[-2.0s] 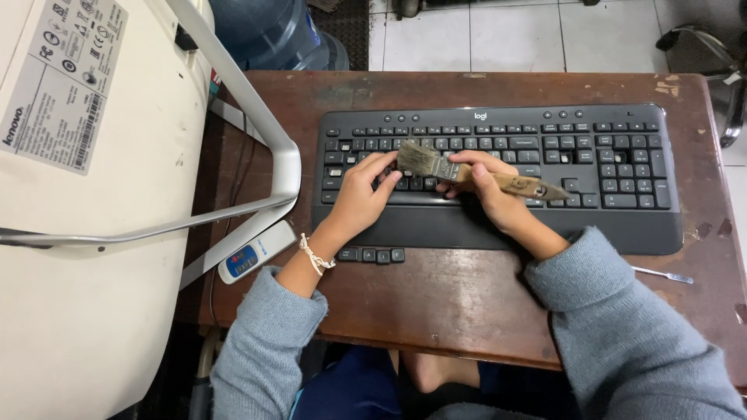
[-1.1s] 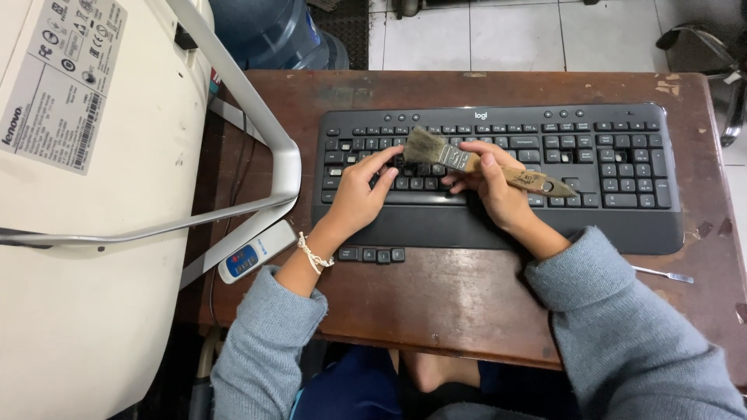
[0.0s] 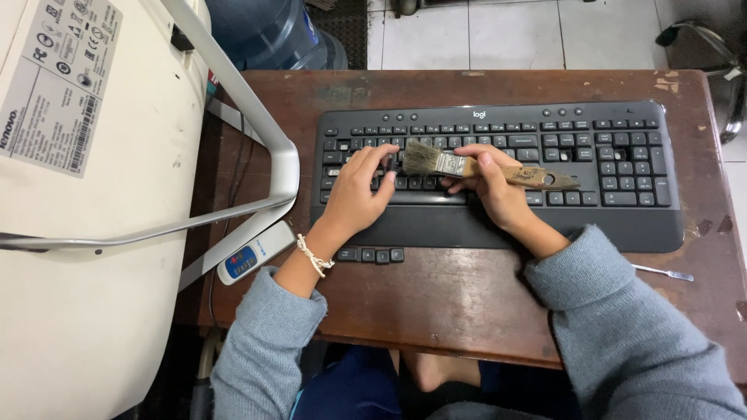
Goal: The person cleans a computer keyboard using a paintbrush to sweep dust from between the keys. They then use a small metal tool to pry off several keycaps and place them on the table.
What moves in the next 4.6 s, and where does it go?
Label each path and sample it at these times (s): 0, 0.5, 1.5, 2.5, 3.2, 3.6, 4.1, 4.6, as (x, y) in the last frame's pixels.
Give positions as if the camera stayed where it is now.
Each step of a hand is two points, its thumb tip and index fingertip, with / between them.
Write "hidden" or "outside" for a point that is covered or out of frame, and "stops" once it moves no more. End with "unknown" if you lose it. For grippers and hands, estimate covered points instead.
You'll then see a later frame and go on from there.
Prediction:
wooden-handled paintbrush: (488, 170) (491, 167) (525, 149) (522, 153) (520, 153) (521, 157) (519, 157) (514, 165)
left hand: (390, 173)/(396, 151) (403, 194)/(398, 182) (399, 178)/(401, 172) (401, 172)/(407, 168) (405, 182)/(408, 176) (403, 185)/(409, 177) (405, 188)/(407, 177) (399, 189)/(402, 174)
right hand: (483, 155)/(457, 152) (490, 150)/(462, 149) (523, 132)/(505, 123) (517, 137)/(502, 129) (514, 138)/(499, 133) (514, 139)/(500, 134) (513, 140)/(499, 133) (507, 143)/(491, 138)

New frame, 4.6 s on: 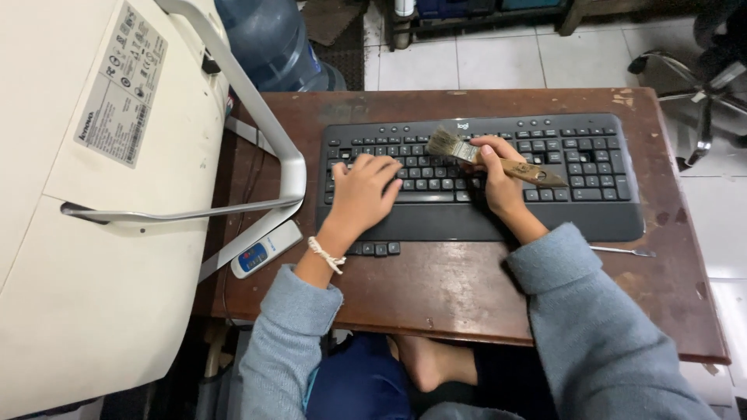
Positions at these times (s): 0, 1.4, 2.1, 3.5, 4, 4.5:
wooden-handled paintbrush: (495, 162) (454, 186) (446, 180) (453, 176) (464, 183) (449, 178)
small black keycap: (393, 247) (379, 180) (378, 179) (386, 179) stops
left hand: (397, 183)/(400, 171) (383, 189)/(381, 171) stops
right hand: (488, 144)/(475, 140) (447, 180)/(431, 174) (445, 179)/(431, 162) (451, 173)/(436, 162) (457, 173)/(442, 174) (450, 175)/(434, 162)

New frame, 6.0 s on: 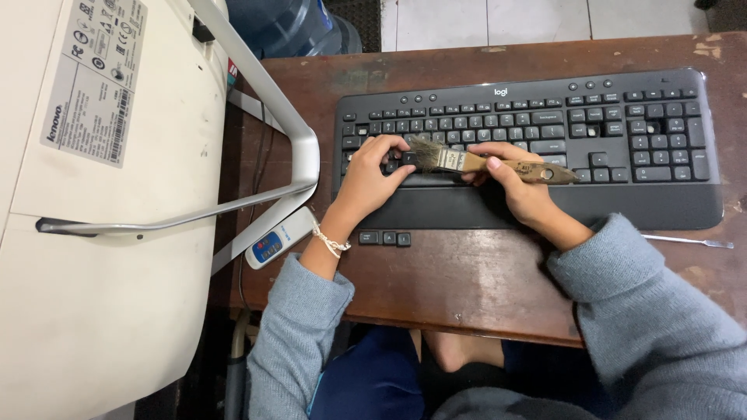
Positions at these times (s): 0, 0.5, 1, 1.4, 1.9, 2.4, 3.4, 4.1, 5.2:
wooden-handled paintbrush: (490, 166) (495, 155) (498, 166) (494, 160) (494, 167) (487, 170) (489, 163) (491, 148) (485, 162)
right hand: (488, 156)/(469, 147) (501, 148)/(479, 135) (496, 155)/(476, 152) (497, 150)/(478, 142) (491, 157)/(471, 154) (483, 160)/(464, 150) (483, 157)/(465, 145) (495, 146)/(481, 128) (483, 161)/(467, 146)

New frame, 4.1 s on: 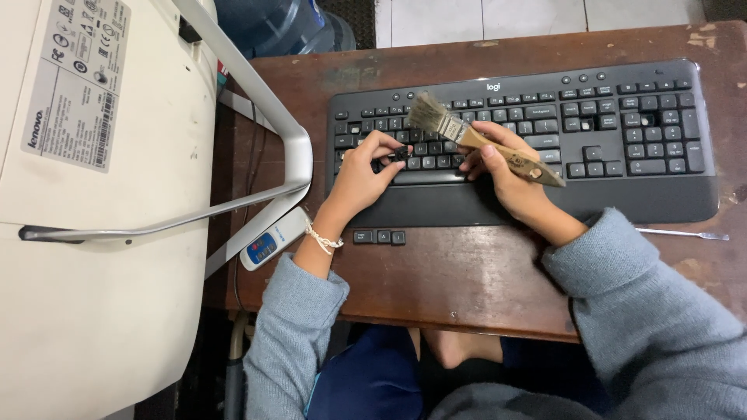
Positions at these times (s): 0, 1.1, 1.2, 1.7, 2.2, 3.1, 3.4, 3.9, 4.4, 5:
wooden-handled paintbrush: (484, 145) (478, 159) (478, 157) (484, 155) (488, 152) (494, 150) stops
right hand: (488, 142)/(473, 124) (476, 158)/(460, 143) (475, 155)/(460, 137) (474, 150)/(458, 138) (487, 143)/(472, 135) (494, 141)/(480, 133) stops

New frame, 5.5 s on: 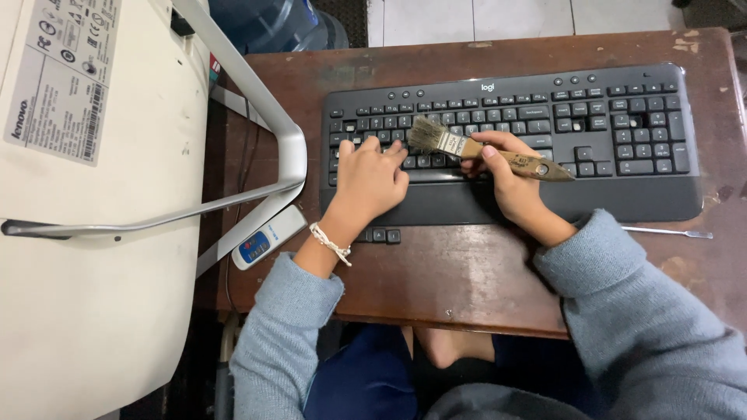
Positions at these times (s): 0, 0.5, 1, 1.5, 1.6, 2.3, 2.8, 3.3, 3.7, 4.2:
wooden-handled paintbrush: (489, 154) (487, 152) (484, 155) (484, 154) (477, 148) (460, 177) (488, 144) (466, 167) (464, 160) (464, 161)
small black keycap: (393, 236) (393, 236) (398, 232) (398, 228) (395, 215) (376, 173) (370, 150) (381, 153) (371, 156) (366, 145)
left hand: (399, 171)/(407, 154) (404, 203)/(396, 188) (401, 241)/(396, 228) (405, 243)/(398, 224) (400, 230)/(399, 213) (385, 186)/(381, 141) (382, 158)/(380, 135) (383, 163)/(382, 141) (383, 160)/(384, 139) (375, 153)/(375, 134)
right hand: (486, 144)/(473, 134) (485, 144)/(473, 134) (483, 145)/(471, 137) (484, 147)/(470, 135) (484, 152)/(471, 126) (455, 174)/(438, 164) (505, 137)/(481, 123) (489, 162)/(459, 159) (488, 155)/(458, 148) (486, 156)/(456, 149)

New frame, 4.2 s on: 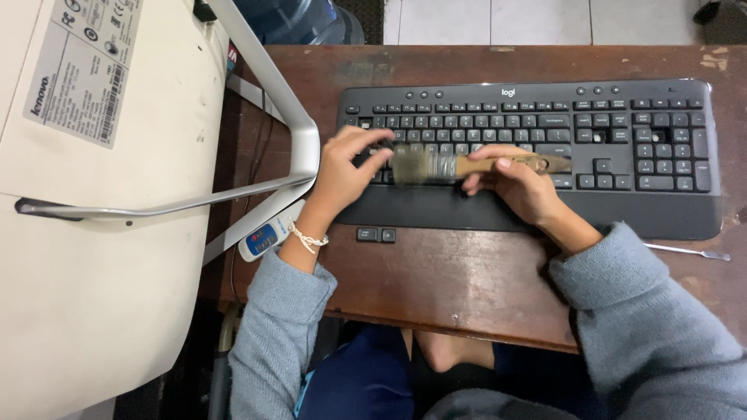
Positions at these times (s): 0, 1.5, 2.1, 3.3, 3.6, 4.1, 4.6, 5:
wooden-handled paintbrush: (480, 166) (497, 149) (500, 147) (499, 151) (501, 150) (484, 158) (469, 161) (474, 174)
small black keycap: (383, 144) hidden hidden (402, 149) (402, 149) hidden hidden hidden
small black keycap: (388, 234) (388, 234) (388, 234) (388, 234) (392, 236) (396, 158) (394, 146) (390, 154)
left hand: (390, 151)/(392, 133) (399, 151)/(404, 142) (400, 149)/(400, 148) (400, 236)/(395, 222) (385, 245)/(391, 224) (398, 171)/(406, 149) (394, 159)/(389, 128) (390, 161)/(389, 135)
right hand: (503, 162)/(472, 153) (518, 147)/(489, 135) (525, 143)/(495, 132) (519, 149)/(493, 136) (523, 147)/(495, 133) (508, 163)/(477, 142) (487, 173)/(464, 147) (492, 177)/(462, 161)

